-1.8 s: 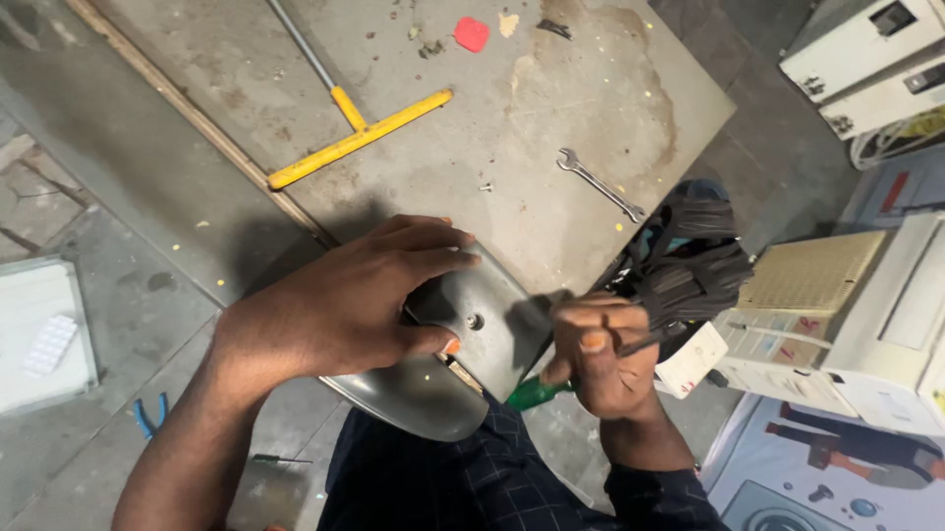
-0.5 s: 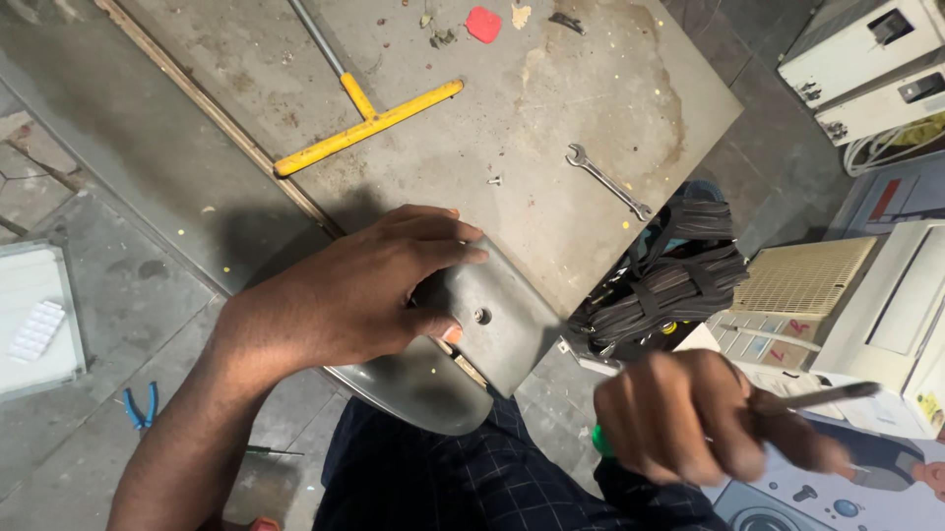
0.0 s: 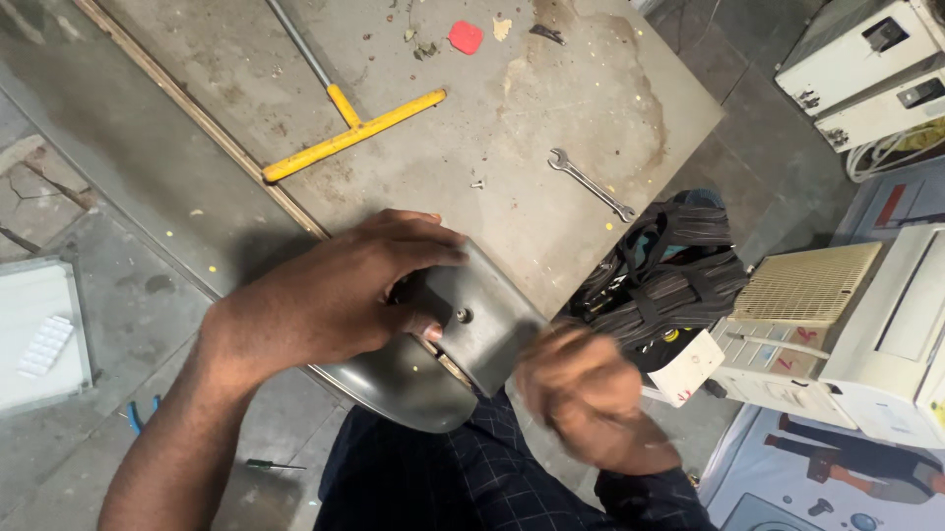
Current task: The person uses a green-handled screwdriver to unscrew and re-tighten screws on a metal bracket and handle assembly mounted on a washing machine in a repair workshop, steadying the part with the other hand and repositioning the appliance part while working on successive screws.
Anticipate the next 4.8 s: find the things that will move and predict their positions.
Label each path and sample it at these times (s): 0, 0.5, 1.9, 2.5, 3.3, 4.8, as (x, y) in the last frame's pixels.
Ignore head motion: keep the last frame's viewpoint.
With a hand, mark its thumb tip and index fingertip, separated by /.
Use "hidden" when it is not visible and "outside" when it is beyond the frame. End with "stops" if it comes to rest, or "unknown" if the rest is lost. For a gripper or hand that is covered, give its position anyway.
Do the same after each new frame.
green-handled screwdriver: (613, 389) (569, 373) outside (502, 466) (589, 320) (624, 278)
small silver screw: (477, 183) (477, 183) (477, 183) (479, 215) (481, 264) (487, 283)
left hand: (428, 332)/(461, 258) (431, 327)/(458, 235) (450, 252)/(431, 186) (461, 189)/(454, 168) (470, 267)/(479, 246) (478, 283)/(482, 265)
right hand: (619, 409)/(586, 425) (605, 339)/(577, 377) outside (502, 496)/(468, 462) (591, 340)/(597, 311) (634, 292)/(670, 260)

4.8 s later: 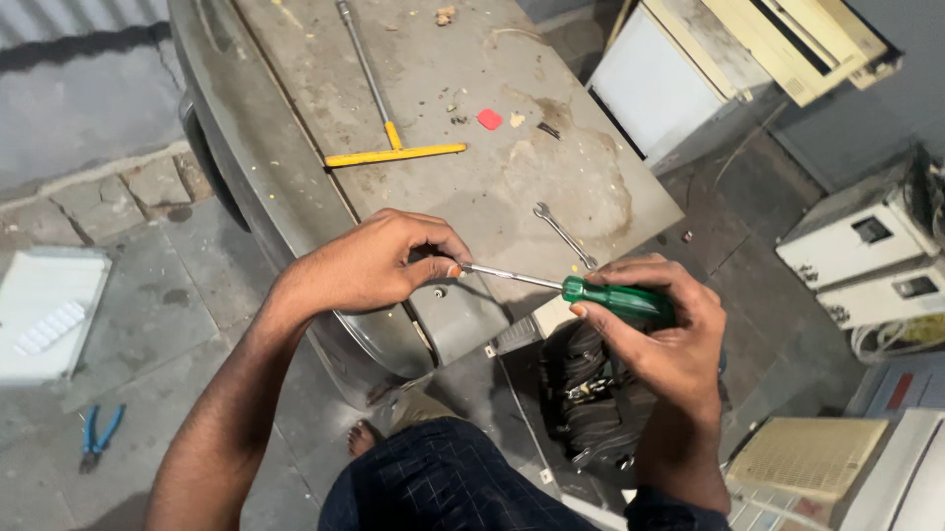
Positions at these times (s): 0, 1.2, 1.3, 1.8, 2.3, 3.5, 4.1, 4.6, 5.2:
green-handled screwdriver: (573, 289) (562, 287) (564, 293) (559, 304) (561, 292) (510, 272) stops
small silver screw: (464, 267) (456, 258) (455, 257) (455, 264) (457, 267) (445, 301) stops
left hand: (458, 273)/(465, 263) (432, 265)/(451, 253) (435, 262)/(456, 250) (443, 265)/(450, 260) (447, 272)/(455, 264) (435, 311)/(440, 308) (431, 314)/(431, 310) (428, 316)/(433, 309) (425, 314)/(437, 304)
right hand: (581, 305)/(607, 275) (573, 304)/(598, 271) (574, 311)/(601, 279) (568, 320)/(597, 294) (569, 313)/(604, 288) (512, 302)/(537, 239) (502, 307)/(525, 242) (500, 307)/(520, 246) (507, 291)/(533, 217)

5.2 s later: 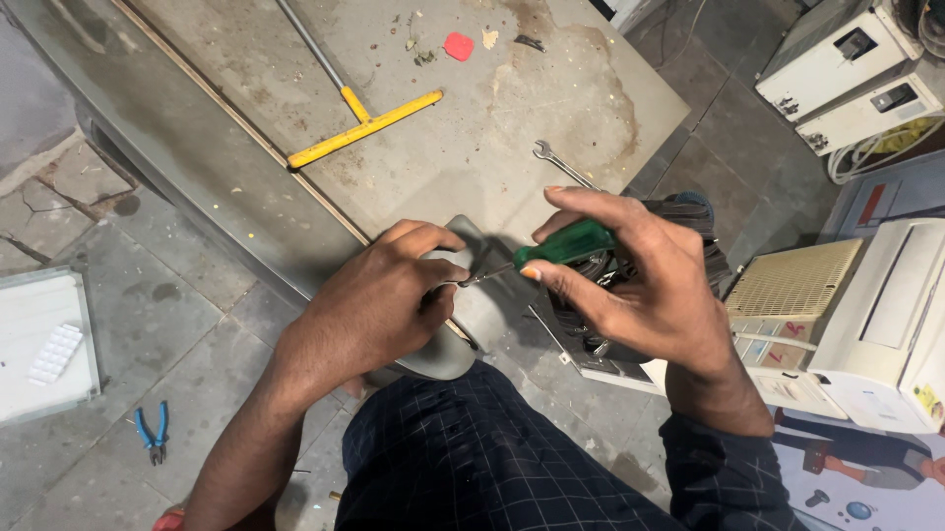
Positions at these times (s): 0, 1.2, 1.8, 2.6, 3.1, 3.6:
green-handled screwdriver: (532, 257) (534, 291) (539, 255) (511, 299) (501, 300) (496, 270)
left hand: (448, 299)/(456, 284) (448, 304)/(452, 284) (445, 299)/(455, 282) (446, 298)/(452, 287) (449, 302)/(460, 281) (427, 309)/(470, 278)
right hand: (538, 274)/(555, 194) (534, 314)/(554, 267) (549, 262)/(581, 190) (535, 336)/(533, 316) (545, 353)/(508, 319) (470, 296)/(468, 239)

